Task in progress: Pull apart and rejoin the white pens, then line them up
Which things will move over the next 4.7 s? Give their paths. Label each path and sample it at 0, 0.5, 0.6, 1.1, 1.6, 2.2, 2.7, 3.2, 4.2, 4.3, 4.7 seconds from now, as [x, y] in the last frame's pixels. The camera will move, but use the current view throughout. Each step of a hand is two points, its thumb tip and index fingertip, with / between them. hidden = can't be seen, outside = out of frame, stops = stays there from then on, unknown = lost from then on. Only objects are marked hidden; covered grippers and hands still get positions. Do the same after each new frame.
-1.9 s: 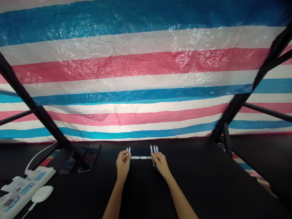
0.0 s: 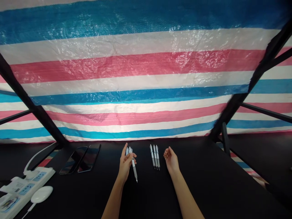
white pen with grey grip: [134, 166] [135, 168] [135, 168] [122, 162] [123, 158] [124, 155] stops
white pen with grey grip: [152, 156] [152, 156] [152, 156] [152, 156] [152, 156] [152, 156] [152, 155] [146, 154] [145, 158] [146, 157] [145, 155]
left hand: [133, 152]/[127, 143] [135, 154]/[133, 147] [134, 153]/[132, 147] [123, 150]/[120, 145] [125, 154]/[122, 148] [134, 155]/[135, 152] [137, 156]/[139, 153] [136, 155]/[137, 149] [136, 155]/[136, 163] [135, 155]/[136, 162] [133, 155]/[135, 160]
right hand: [168, 147]/[168, 150] [168, 147]/[168, 150] [168, 147]/[167, 150] [164, 147]/[162, 151] [160, 147]/[158, 154] [152, 155]/[154, 158] [153, 155]/[153, 157] [151, 153]/[147, 153] [155, 149]/[155, 147] [157, 148]/[155, 147] [155, 152]/[154, 144]

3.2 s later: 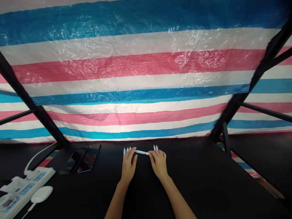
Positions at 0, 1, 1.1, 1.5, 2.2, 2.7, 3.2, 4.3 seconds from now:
left hand: [136, 155]/[137, 149] [136, 155]/[136, 163] [135, 155]/[136, 162] [133, 155]/[135, 160] [134, 155]/[135, 161] [137, 156]/[138, 156] [136, 155]/[137, 163] [134, 154]/[136, 157]
right hand: [151, 153]/[147, 153] [155, 150]/[155, 147] [157, 148]/[155, 147] [155, 152]/[154, 144] [151, 153]/[148, 149] [153, 150]/[150, 151] [151, 152]/[149, 151] [154, 150]/[152, 150]

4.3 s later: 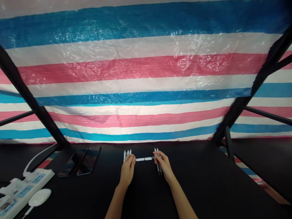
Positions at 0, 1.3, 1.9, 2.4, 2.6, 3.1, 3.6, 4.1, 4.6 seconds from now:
left hand: [134, 157]/[137, 161] [128, 155]/[130, 161] [131, 156]/[133, 163] [132, 157]/[135, 160] [132, 157]/[135, 160] [134, 157]/[135, 158] [135, 158]/[135, 157] [134, 156]/[134, 156] [135, 158]/[135, 154]
right hand: [155, 153]/[153, 153] [157, 153]/[156, 154] [151, 156]/[149, 154] [150, 156]/[149, 159] stops

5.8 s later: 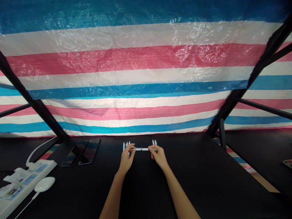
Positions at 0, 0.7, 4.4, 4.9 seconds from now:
white pen with grey grip: [144, 149] [143, 149] [135, 158] [135, 158]
left hand: [134, 149]/[135, 144] [134, 148]/[135, 144] [129, 144]/[128, 139] [129, 144]/[127, 138]

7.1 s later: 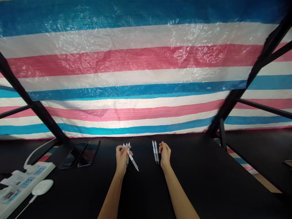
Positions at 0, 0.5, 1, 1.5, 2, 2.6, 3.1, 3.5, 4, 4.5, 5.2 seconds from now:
white pen with grey grip: [132, 159] [131, 156] [135, 158] [137, 156] [134, 153] [132, 151] [133, 145] stops
white pen with grey grip: [155, 152] [155, 152] [155, 152] [155, 152] [154, 148] [153, 149] [149, 144] [145, 150] stops
left hand: [128, 145]/[125, 146] [132, 148]/[128, 141] [134, 153]/[135, 146] [134, 153]/[132, 150] [133, 153]/[131, 146] [131, 152]/[131, 147] [132, 149]/[132, 143] [135, 150]/[138, 148] [132, 148]/[133, 155] [134, 149]/[135, 148] [134, 149]/[135, 154]
right hand: [162, 141]/[160, 146] [162, 141]/[160, 146] [162, 141]/[160, 146] [162, 140]/[159, 146] [153, 148]/[155, 151] [153, 151]/[155, 151] [151, 146]/[150, 147] [150, 146]/[147, 147] [151, 146]/[149, 151] [154, 144]/[152, 147] [154, 144]/[151, 148]

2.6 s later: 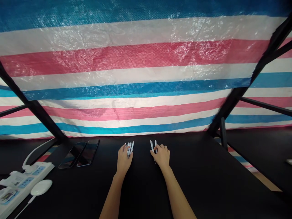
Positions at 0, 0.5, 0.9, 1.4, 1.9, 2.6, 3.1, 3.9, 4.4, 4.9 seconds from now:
white pen with grey grip: [152, 148] [149, 144] [145, 149] [144, 149] [146, 147] [145, 148] [144, 149] [145, 149] [145, 148] [139, 149]
left hand: [130, 152]/[131, 147] [132, 149]/[132, 142] [134, 150]/[137, 148] [131, 148]/[133, 154] [134, 149]/[135, 147] [133, 149]/[135, 154] [133, 149]/[135, 156] [133, 150]/[135, 153] [134, 150]/[136, 152] [125, 147]/[127, 154]
right hand: [153, 150]/[154, 151] [151, 146]/[149, 147] [150, 146]/[147, 147] [150, 146]/[149, 151] [154, 144]/[152, 147] [153, 144]/[151, 147] [153, 144]/[151, 148] [153, 144]/[152, 148] [154, 144]/[152, 148] [158, 142]/[156, 146]

